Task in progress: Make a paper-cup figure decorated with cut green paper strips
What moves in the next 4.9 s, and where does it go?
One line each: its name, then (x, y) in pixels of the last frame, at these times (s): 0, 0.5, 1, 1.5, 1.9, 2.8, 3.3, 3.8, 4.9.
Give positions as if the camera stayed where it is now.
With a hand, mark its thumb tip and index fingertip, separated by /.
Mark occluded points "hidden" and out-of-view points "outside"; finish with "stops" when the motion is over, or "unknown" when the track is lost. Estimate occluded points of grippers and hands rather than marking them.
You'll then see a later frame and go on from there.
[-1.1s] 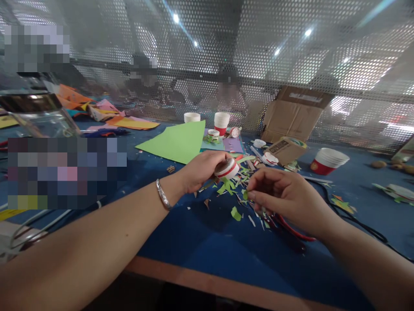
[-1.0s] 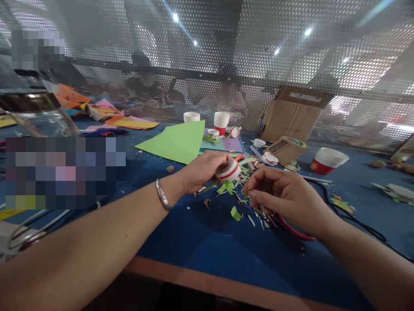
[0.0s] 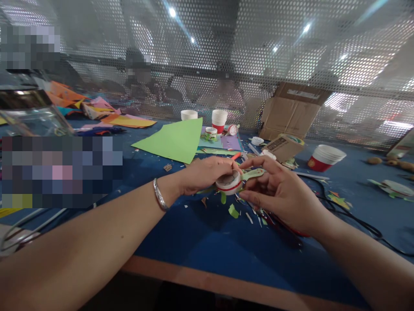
red and white paper-cup turtle figure with green strips: (229, 181) (230, 182) (233, 182) (233, 183) (231, 180) (233, 178) (233, 177) (231, 171) (222, 167)
left hand: (238, 169)/(240, 180) (243, 171)/(241, 182) (245, 170)/(246, 179) (243, 171)/(245, 178) (241, 170)/(243, 174) (242, 168)/(243, 175) (241, 168)/(244, 173) (237, 162)/(242, 164) (220, 161)/(225, 150)
right hand: (240, 193)/(241, 171) (238, 195)/(238, 173) (239, 195)/(239, 173) (239, 195)/(239, 172) (239, 192)/(239, 170) (238, 188)/(239, 170) (239, 185)/(240, 166) (244, 177)/(245, 158) (277, 172)/(279, 176)

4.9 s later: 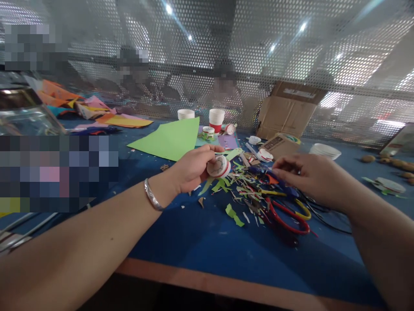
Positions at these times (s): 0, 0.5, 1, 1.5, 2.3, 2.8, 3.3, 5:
red and white paper-cup turtle figure with green strips: (219, 167) (216, 163) (212, 163) (215, 168) (214, 167) (214, 168) (213, 168) (209, 161)
blue hot glue gun: (275, 180) (275, 176) (288, 152) (283, 143) (279, 157) (276, 162) (276, 162) hidden
left hand: (217, 160)/(222, 150) (214, 156)/(217, 148) (212, 147)/(215, 149) (216, 154)/(220, 154) (215, 155)/(218, 155) (214, 160)/(218, 154) (215, 159)/(217, 154) (210, 151)/(212, 148)
right hand: (273, 171)/(276, 175) (270, 182)/(285, 186) (283, 152)/(292, 168) (285, 157)/(291, 170) (265, 174)/(279, 187) (261, 180)/(254, 183) (262, 180)/(258, 177) unknown

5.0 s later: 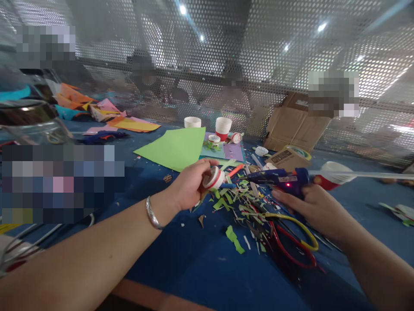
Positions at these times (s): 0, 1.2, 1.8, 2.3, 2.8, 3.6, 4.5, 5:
red and white paper-cup turtle figure with green strips: (213, 178) (221, 183) (221, 184) (225, 191) (232, 203) (238, 205) (239, 205) (233, 196)
small green paper cutout: (239, 247) (239, 247) (237, 247) (243, 231) (251, 212) (252, 204) (254, 199) hidden
left hand: (215, 168)/(217, 164) (220, 171)/(227, 169) (221, 173)/(227, 169) (224, 182)/(231, 175) (235, 190)/(238, 181) (242, 209)/(242, 185) (238, 210)/(242, 183) (236, 193)/(235, 173)

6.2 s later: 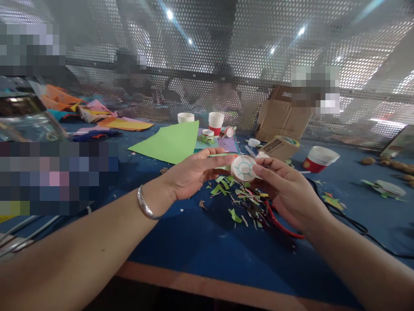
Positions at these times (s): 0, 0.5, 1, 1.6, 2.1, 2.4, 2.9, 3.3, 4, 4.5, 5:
red and white paper-cup turtle figure with green strips: (243, 168) (241, 168) (242, 167) (245, 164) (242, 168) (232, 166) (222, 167) (219, 170) (221, 169) (226, 169) (223, 165)
blue hot glue gun: (258, 174) (258, 174) (258, 174) (258, 174) (258, 174) (258, 174) (258, 174) (264, 176) (284, 135) (279, 126) (278, 127)
left hand: (234, 154)/(226, 150) (243, 168)/(228, 153) (237, 154)/(232, 154) (239, 168)/(236, 151) (240, 168)/(233, 153) (231, 163)/(228, 155) (219, 168)/(223, 156) (217, 165)/(220, 156) (219, 167)/(220, 150) (224, 164)/(226, 149) (224, 163)/(220, 158)
right hand: (252, 165)/(252, 164) (248, 167)/(250, 165) (250, 167)/(248, 165) (254, 166)/(252, 163) (251, 169)/(251, 164) (251, 169)/(250, 166) (271, 171)/(274, 176) (265, 184)/(275, 185) (287, 152)/(288, 167) (282, 158)/(280, 171) (279, 160)/(276, 171)

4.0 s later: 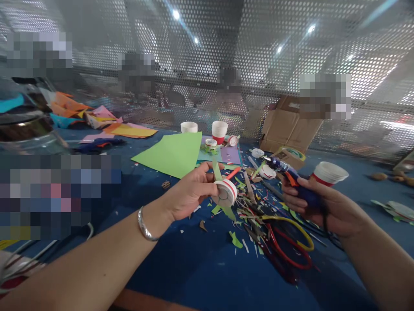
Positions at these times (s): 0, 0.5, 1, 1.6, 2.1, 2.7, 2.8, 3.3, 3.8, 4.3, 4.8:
red and white paper-cup turtle figure with green strips: (224, 194) (229, 195) (226, 187) (223, 192) (221, 195) (221, 197) (221, 197) (221, 197) (220, 197) (218, 188) (219, 184)
blue hot glue gun: (292, 176) (288, 176) (287, 175) (291, 179) (282, 190) (284, 191) (284, 191) (285, 192) (284, 193) (282, 193) (287, 194)
left hand: (222, 193)/(224, 170) (227, 191)/(230, 170) (227, 186)/(223, 178) (221, 188)/(226, 168) (221, 190)/(228, 170) (218, 192)/(225, 173) (218, 192)/(224, 173) (219, 192)/(227, 171) (219, 192)/(227, 171) (216, 184)/(220, 166) (216, 184)/(219, 172)
right hand: (293, 178)/(294, 192) (289, 187)/(285, 198) (285, 189)/(281, 197) (290, 194)/(285, 204) (273, 208)/(277, 213) (272, 211)/(278, 217) (273, 210)/(278, 217) (274, 211)/(280, 217) (275, 211)/(277, 216) (276, 208)/(292, 221) (271, 207)/(273, 208)

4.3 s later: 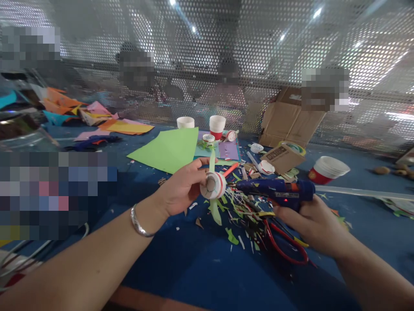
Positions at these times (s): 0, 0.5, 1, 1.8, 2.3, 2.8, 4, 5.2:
red and white paper-cup turtle figure with green strips: (213, 186) (214, 182) (214, 183) (212, 182) (215, 183) (216, 185) (221, 190) (221, 218)
blue hot glue gun: (278, 190) (283, 192) (281, 195) (277, 192) (274, 185) hidden (277, 203) (277, 203)
small green paper cutout: (232, 237) (232, 237) (232, 237) (232, 237) (232, 237) (232, 237) (237, 234) (241, 237)
left hand: (211, 181)/(215, 163) (211, 182)/(214, 169) (211, 184)/(215, 170) (212, 180)/(214, 163) (211, 176)/(214, 165) (212, 177)/(218, 170) (218, 184)/(224, 171) (230, 205)/(239, 195)
right hand: (272, 206)/(288, 218) (267, 205)/(269, 205) (268, 206)/(268, 211) (267, 203)/(269, 211) (266, 195)/(289, 207) unknown

